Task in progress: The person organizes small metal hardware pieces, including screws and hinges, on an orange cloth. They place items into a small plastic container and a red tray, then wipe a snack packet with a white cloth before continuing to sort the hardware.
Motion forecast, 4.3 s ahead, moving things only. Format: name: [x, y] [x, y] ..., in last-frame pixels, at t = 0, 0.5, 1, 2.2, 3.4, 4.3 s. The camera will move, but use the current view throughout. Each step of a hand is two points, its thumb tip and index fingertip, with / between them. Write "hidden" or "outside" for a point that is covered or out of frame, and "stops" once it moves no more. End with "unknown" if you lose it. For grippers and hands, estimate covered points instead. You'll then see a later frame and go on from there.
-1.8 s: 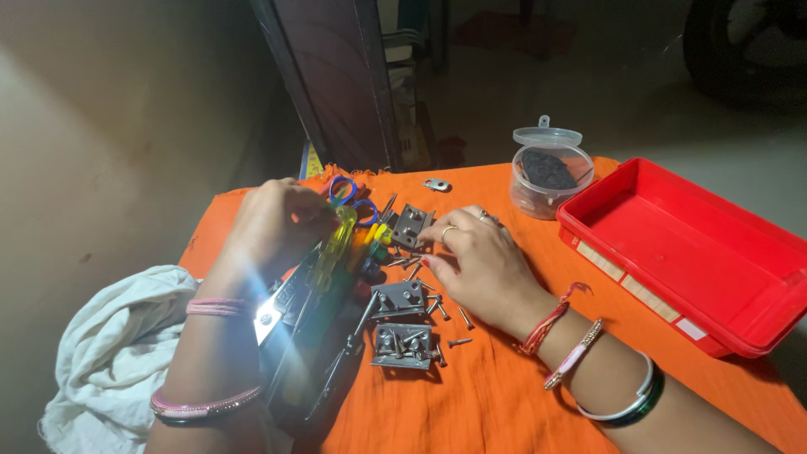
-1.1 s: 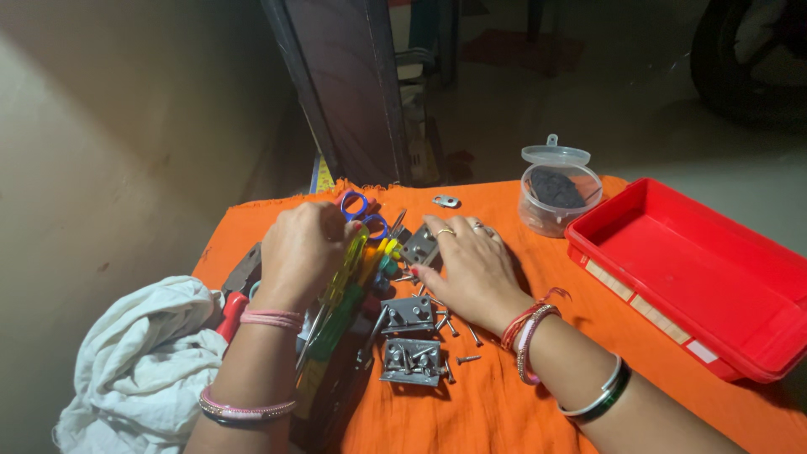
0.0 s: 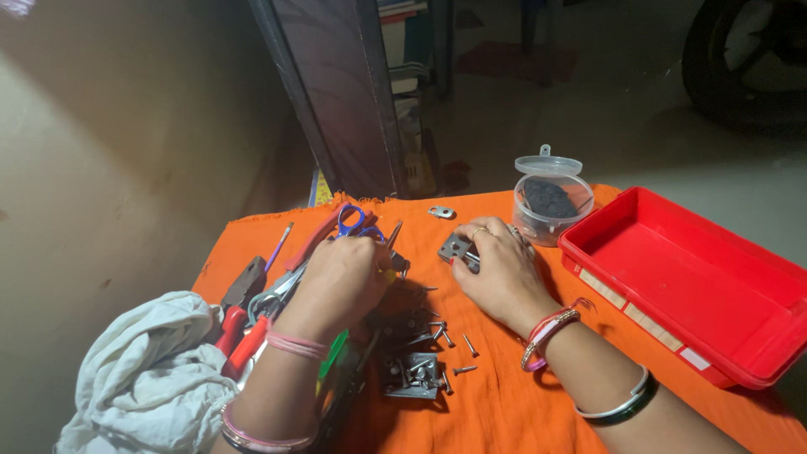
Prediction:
left hand: [383, 272]/[382, 272] [317, 252]/[304, 244] [255, 263]/[255, 254] [376, 231]/[357, 230] [237, 314]/[235, 312] [254, 296]/[264, 300]
right hand: [457, 261]/[463, 233] [424, 267]/[421, 241] [414, 284]/[402, 264] [525, 185]/[527, 183] [520, 200]/[530, 204] [385, 293]/[378, 266]

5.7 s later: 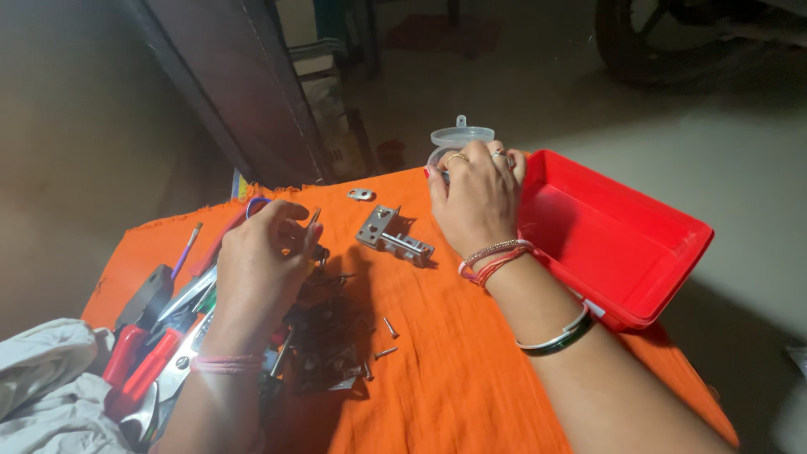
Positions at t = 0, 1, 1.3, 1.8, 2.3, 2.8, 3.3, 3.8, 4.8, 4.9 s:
clear round plastic container with hinged lid: [451, 160] [451, 160] [451, 160] [451, 160] [451, 160] [451, 160] [451, 160] [451, 160] [436, 166] [441, 164]
left hand: [319, 230]/[301, 216] [194, 296]/[211, 256] [119, 314]/[147, 301] [102, 361]/[133, 339] [136, 359]/[135, 350] [160, 332]/[158, 326] [273, 261]/[272, 253] [381, 144]/[374, 151] [397, 128]/[406, 119] [420, 142]/[434, 136]
right hand: [431, 172]/[442, 171] [287, 301]/[282, 254] [291, 312]/[284, 272] [292, 313]/[287, 277] [292, 314]/[289, 280] [297, 311]/[293, 280] [356, 225]/[351, 207] [434, 199]/[456, 154] [422, 199]/[478, 131] [419, 197]/[478, 131]

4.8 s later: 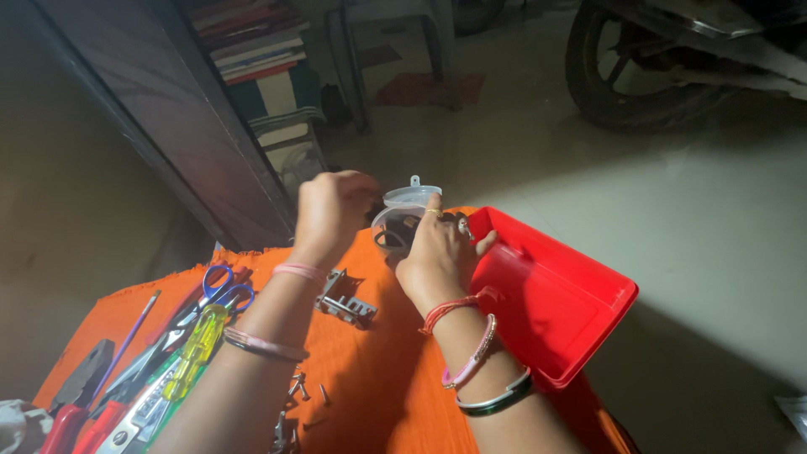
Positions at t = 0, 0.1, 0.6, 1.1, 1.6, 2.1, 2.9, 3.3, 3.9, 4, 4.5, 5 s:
clear round plastic container with hinged lid: [401, 232] [405, 230] [406, 234] [406, 232] [408, 236] [409, 241] [410, 243] [411, 245] [407, 242] [404, 241] [401, 241] [406, 247]
left hand: [365, 196]/[373, 187] [387, 209]/[400, 202] [390, 157]/[384, 202] [375, 163]/[386, 187] [390, 244]/[382, 218] [423, 285]/[400, 209] [424, 275]/[412, 219] [426, 284]/[413, 219] [423, 282]/[403, 212] [415, 288]/[405, 209] [394, 287]/[402, 212] [410, 297]/[398, 208]
right hand: [393, 261]/[441, 194] [390, 260]/[441, 195] [389, 262]/[458, 182] [384, 269]/[464, 173] [425, 234]/[452, 206] [425, 237]/[447, 210] [427, 234]/[439, 224] [424, 236]/[435, 221] [420, 231]/[424, 217] [419, 230]/[423, 216] [417, 230]/[420, 216] [425, 233]/[430, 212]

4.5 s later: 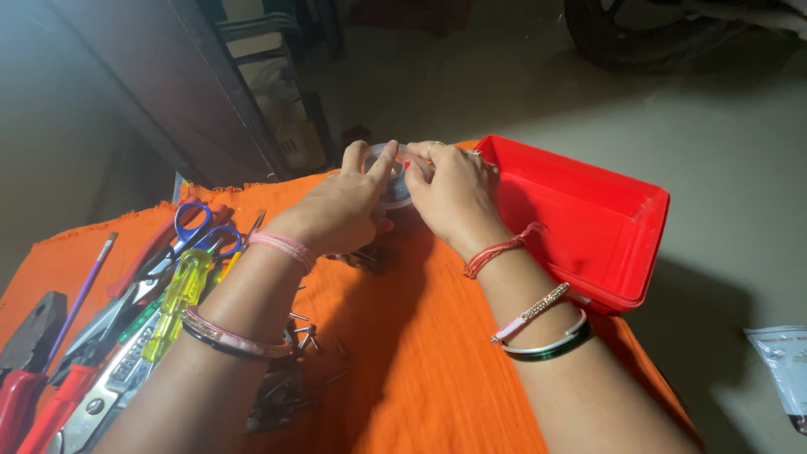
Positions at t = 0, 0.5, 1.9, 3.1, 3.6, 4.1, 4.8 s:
clear round plastic container with hinged lid: [391, 178] [396, 184] [419, 157] stops
red plastic tray: [567, 222] [567, 222] [547, 238] [488, 272] [455, 280] [484, 245] [497, 271]
white cloth: outside outside outside [377, 382] [403, 306] [377, 342] [354, 347]
left hand: [383, 227]/[393, 143] [402, 238]/[389, 137] [235, 274]/[216, 292] [453, 276]/[437, 237] [459, 329]/[459, 282] [552, 301]/[586, 254] [458, 271]/[439, 290]
right hand: [411, 163]/[413, 148] [420, 166]/[426, 142] [439, 207]/[468, 219] [482, 317]/[483, 304] [507, 278]/[521, 270] [575, 250]/[562, 237] [591, 249]/[559, 247]

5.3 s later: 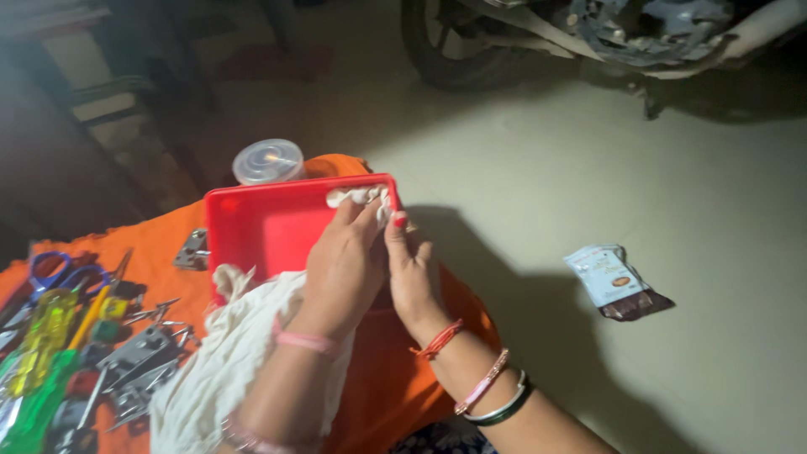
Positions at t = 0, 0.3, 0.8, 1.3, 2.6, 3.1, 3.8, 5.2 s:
red plastic tray: [303, 242] [301, 242] [300, 250] [281, 257] [298, 257] [307, 249] [371, 225] hidden
white cloth: [246, 347] [276, 346] [259, 353] [292, 299] [183, 323] [251, 350] [260, 362] hidden
left hand: [386, 229]/[384, 203] [395, 302]/[381, 312] [274, 266]/[250, 292] [346, 212]/[344, 195] [96, 261]/[97, 277] [216, 292]/[205, 320] [225, 306]/[195, 347] [571, 342]/[565, 336]
right hand: [397, 221]/[384, 218] [390, 221]/[378, 222] [379, 232]/[376, 232] [378, 245]/[378, 244] [380, 249]/[373, 235] [387, 251]/[378, 222] [404, 233]/[439, 209] [620, 296]/[639, 293]

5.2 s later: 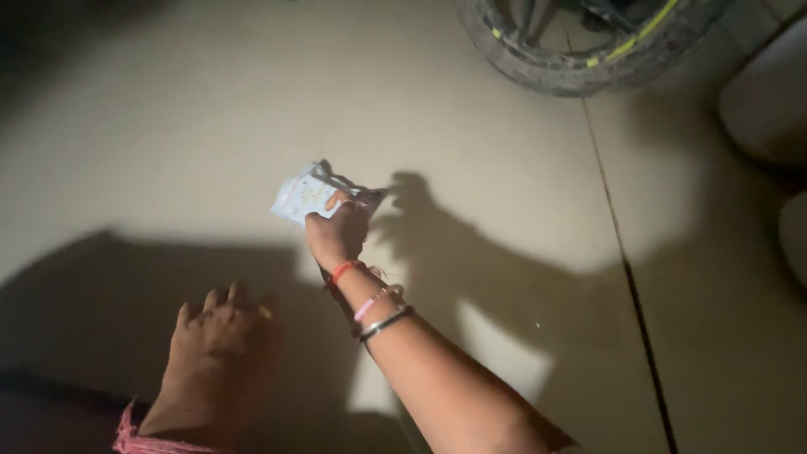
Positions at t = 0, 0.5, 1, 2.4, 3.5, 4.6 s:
pale blue and brown snack packet: [323, 198] [301, 216] [310, 232] hidden hidden hidden
left hand: [262, 328]/[260, 319] [283, 334]/[276, 319] [288, 322]/[277, 317] unknown
right hand: [314, 214]/[331, 196] [317, 246]/[346, 202] [327, 254]/[332, 221] unknown

